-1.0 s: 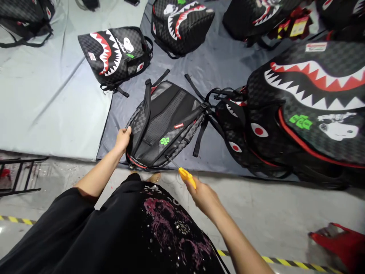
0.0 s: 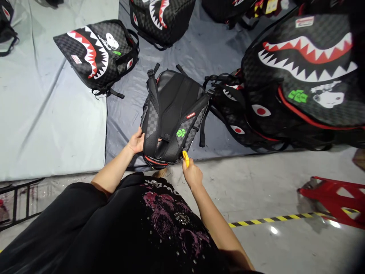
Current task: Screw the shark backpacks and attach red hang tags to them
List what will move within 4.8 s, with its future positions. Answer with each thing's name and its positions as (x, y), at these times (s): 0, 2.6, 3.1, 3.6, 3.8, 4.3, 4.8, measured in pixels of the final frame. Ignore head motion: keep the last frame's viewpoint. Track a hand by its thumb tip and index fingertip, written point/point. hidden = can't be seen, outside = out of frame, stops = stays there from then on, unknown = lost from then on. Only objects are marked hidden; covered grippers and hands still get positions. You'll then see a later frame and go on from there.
yellow air blow gun: (186, 158) hidden hidden (184, 168) (186, 164) (191, 154) (178, 145)
black checkered shark backpack: (174, 118) (163, 131) (159, 128) (154, 125) (157, 119) (158, 117) (167, 111)
left hand: (139, 127)/(156, 133) (176, 133)/(174, 129) unknown

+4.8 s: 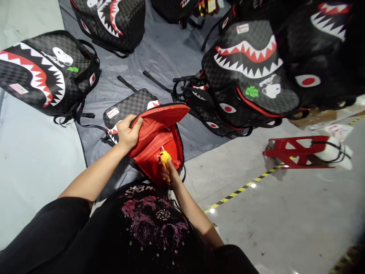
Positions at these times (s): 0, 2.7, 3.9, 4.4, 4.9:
yellow air blow gun: (165, 158) hidden hidden (195, 154) (189, 129)
black checkered shark backpack: (145, 135) (350, 32) (267, 54) stops
black checkered shark backpack: (50, 72) (50, 72) (72, 88) (153, 85) (147, 126)
left hand: (141, 117)/(138, 125) (317, 11)/(262, 25) (112, 104)/(110, 107) (108, 25)/(120, 53) unknown

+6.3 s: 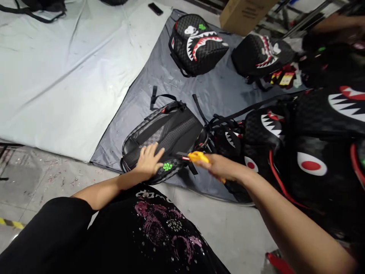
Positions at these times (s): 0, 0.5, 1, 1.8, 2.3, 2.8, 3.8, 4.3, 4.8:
yellow air blow gun: (199, 159) (221, 175) (198, 193) (180, 177) (177, 170) (179, 180) (167, 185) (175, 187) (180, 200)
black checkered shark backpack: (164, 143) (185, 141) (194, 133) (183, 127) (187, 125) (185, 122) (194, 125) (186, 126) (177, 126)
left hand: (160, 165)/(162, 150) (162, 150)/(163, 151) (166, 150)/(164, 141) (150, 134)/(157, 142) (145, 127)/(156, 134) (145, 125)/(159, 133) (167, 156)/(184, 150) unknown
right hand: (200, 154)/(205, 154) (220, 174)/(218, 178) (197, 192)/(200, 193) (176, 179)/(180, 181) (174, 173)/(178, 175) (177, 184)/(179, 187) (165, 187)/(166, 187) (174, 188)/(172, 188) (178, 201)/(177, 202)

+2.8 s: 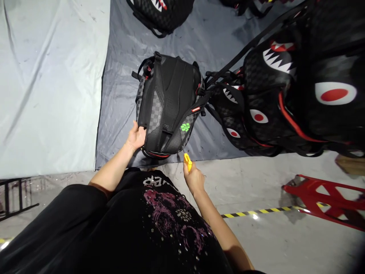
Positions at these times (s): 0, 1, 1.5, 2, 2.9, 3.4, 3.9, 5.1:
yellow air blow gun: (188, 161) (177, 170) (185, 170) (194, 180) (191, 160) hidden hidden (174, 147)
black checkered shark backpack: (168, 107) (170, 107) (162, 109) (155, 110) (163, 110) (177, 122) (161, 127) (161, 106)
left hand: (134, 119)/(151, 122) (168, 143)/(183, 130) unknown
right hand: (186, 166)/(190, 167) (176, 173)/(176, 171) (184, 173)/(182, 172) (193, 182)/(192, 183) (196, 160)/(178, 160) unknown

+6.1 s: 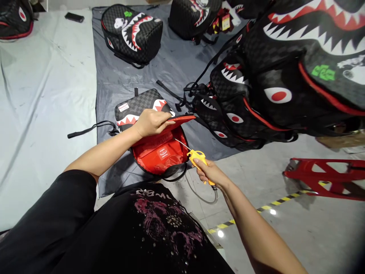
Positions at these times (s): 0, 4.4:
yellow air blow gun: (198, 158) (208, 143)
black checkered shark backpack: (132, 33) (154, 135)
left hand: (174, 122)/(166, 122) (128, 151)/(109, 144)
right hand: (193, 158)/(195, 166) (207, 151)/(202, 149)

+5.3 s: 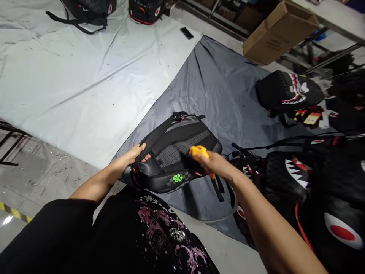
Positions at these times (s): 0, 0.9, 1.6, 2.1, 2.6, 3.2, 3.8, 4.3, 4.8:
yellow air blow gun: (200, 154) (238, 196) (245, 206) (193, 217) (190, 205) (195, 234) (173, 223) (196, 236) (184, 251)
black checkered shark backpack: (174, 155) (178, 153) (191, 160) (189, 160) (190, 157) (192, 155) (188, 159) (259, 173) (202, 171)
left hand: (146, 142)/(148, 149) (174, 189)/(180, 173) (197, 191)/(198, 175) (159, 156)/(163, 162) (164, 152)/(174, 160) (164, 152)/(175, 161) (169, 194)/(186, 189) (222, 180)/(217, 154) (166, 195)/(184, 186)
right hand: (194, 152)/(195, 156) (239, 193)/(237, 194) (247, 212)/(248, 209) (191, 221)/(194, 223) (188, 207)/(191, 208) (189, 233)/(190, 234) (171, 226)/(171, 225) (193, 238)/(195, 229) (184, 248)/(178, 241)

